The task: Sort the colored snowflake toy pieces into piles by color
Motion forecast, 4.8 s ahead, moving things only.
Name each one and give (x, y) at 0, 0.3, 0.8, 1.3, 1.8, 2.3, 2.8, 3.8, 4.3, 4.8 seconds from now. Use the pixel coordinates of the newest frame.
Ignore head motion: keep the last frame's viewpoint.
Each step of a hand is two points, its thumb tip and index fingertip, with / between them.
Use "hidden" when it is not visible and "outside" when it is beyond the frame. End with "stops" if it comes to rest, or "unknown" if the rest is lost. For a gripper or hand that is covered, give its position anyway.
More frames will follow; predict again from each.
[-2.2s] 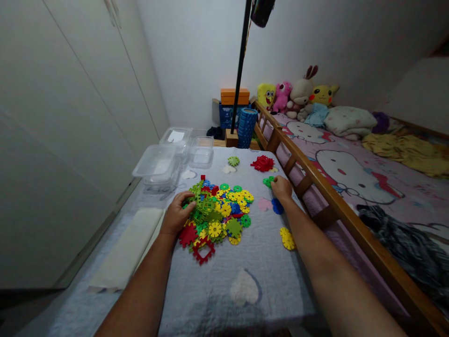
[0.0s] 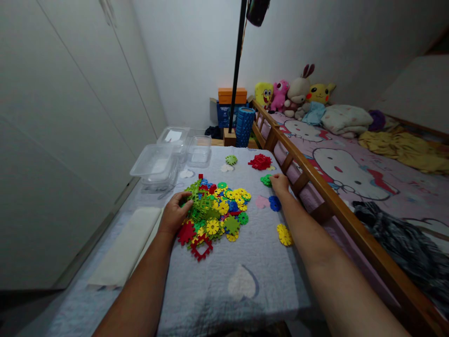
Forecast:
yellow snowflake disc: hidden hidden (243, 193) (243, 193) (240, 193) (266, 197) hidden hidden hidden hidden
right hand: (270, 178)/(271, 179) (272, 180)/(272, 180) (272, 182)/(272, 180) (249, 191)/(247, 191) (241, 192)/(242, 194) (268, 194)/(265, 197) unknown

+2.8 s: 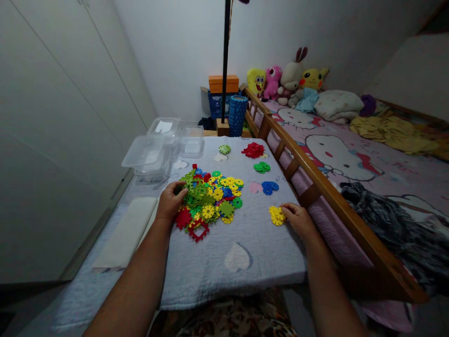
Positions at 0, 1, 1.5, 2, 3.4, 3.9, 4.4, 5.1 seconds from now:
yellow snowflake disc: (239, 183) (239, 183) (239, 183) (239, 185) (272, 213) hidden hidden hidden
green snowflake disc: hidden hidden hidden hidden (239, 184) (239, 184) (241, 186) (264, 166)

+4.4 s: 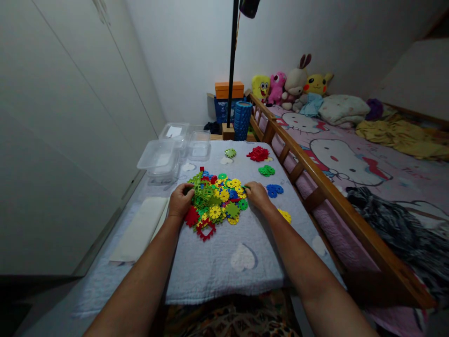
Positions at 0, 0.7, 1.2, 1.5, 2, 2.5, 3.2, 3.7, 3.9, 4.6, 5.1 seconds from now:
green snowflake disc: (246, 188) (268, 169) (270, 170) (270, 170) (271, 170) hidden hidden hidden hidden hidden hidden
yellow snowflake disc: hidden (239, 190) (239, 190) (239, 190) (239, 190) (237, 188) (260, 187) (274, 206) (280, 214) hidden hidden
right hand: (247, 189)/(243, 189) (273, 173)/(270, 175) (273, 174)/(273, 171) (274, 175)/(273, 173) (248, 181)/(245, 180) (237, 189)/(232, 183) (263, 185)/(258, 184) unknown

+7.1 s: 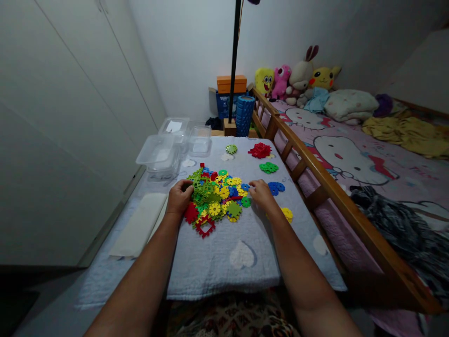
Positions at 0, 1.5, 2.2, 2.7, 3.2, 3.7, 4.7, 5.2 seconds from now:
blue snowflake disc: (246, 187) (274, 186) (273, 186) hidden hidden hidden hidden hidden
yellow snowflake disc: (241, 189) (241, 189) (240, 188) (263, 187) (291, 216) (290, 215) hidden hidden
green snowflake disc: (246, 201) (246, 201) (246, 201) (246, 201) (246, 201) (246, 201) (262, 175) (267, 171)
right hand: (251, 189)/(248, 186) (278, 184)/(276, 183) (241, 190)/(241, 186) (262, 186)/(264, 186) (293, 215)/(294, 213) (291, 209)/(290, 205) (264, 175)/(264, 177) unknown

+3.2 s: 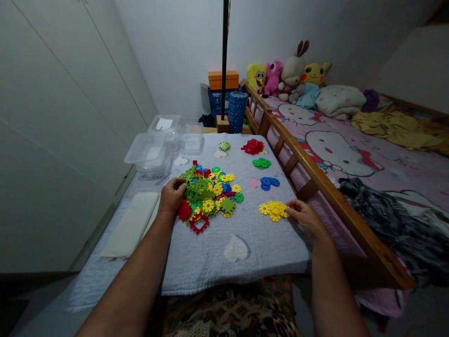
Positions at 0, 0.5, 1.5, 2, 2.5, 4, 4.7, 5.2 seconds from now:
green snowflake disc: (239, 198) (239, 198) (254, 171) (259, 167) (263, 163) hidden hidden hidden
yellow snowflake disc: hidden hidden (229, 177) (229, 177) (229, 177) (270, 205) hidden hidden
right hand: (284, 208)/(285, 206) (282, 202)/(282, 199) (256, 170)/(256, 172) unknown

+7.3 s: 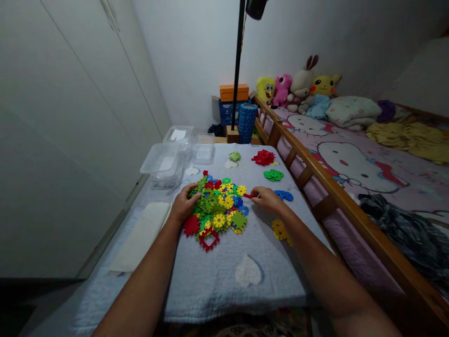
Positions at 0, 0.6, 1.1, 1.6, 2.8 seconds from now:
long red toy piece: (250, 196) (272, 160) stops
right hand: (254, 199)/(250, 200) (272, 162)/(271, 163) unknown

